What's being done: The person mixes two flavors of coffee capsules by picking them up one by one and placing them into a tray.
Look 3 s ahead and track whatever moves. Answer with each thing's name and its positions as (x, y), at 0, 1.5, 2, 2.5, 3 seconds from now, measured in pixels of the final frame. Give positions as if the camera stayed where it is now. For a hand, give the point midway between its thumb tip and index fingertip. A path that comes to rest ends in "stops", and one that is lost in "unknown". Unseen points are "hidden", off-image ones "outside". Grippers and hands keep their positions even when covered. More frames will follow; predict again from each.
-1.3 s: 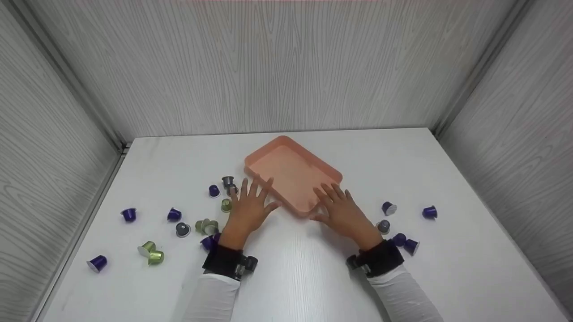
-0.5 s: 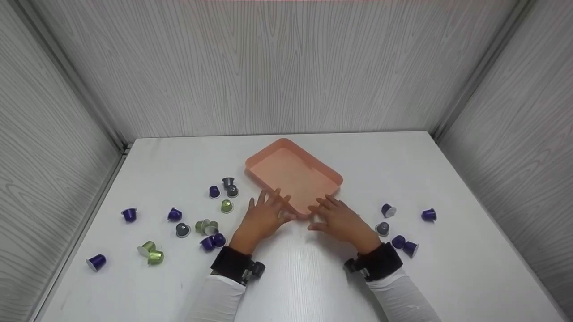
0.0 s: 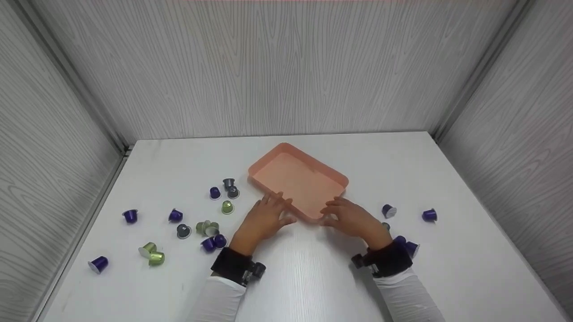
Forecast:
salmon pink plastic tray: (298, 182) (304, 195) (306, 200) (311, 204) (312, 204)
left hand: (289, 204) (279, 209) (285, 216) (292, 217) (265, 188)
right hand: (319, 213) (334, 224) (332, 210) (346, 194) (351, 200)

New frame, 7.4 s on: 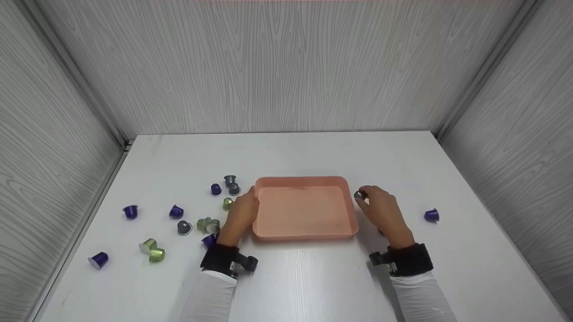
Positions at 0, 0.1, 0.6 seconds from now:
gray coffee capsule: (360, 195) (357, 195) (333, 193)
right hand: (354, 193) (350, 192) (327, 190)

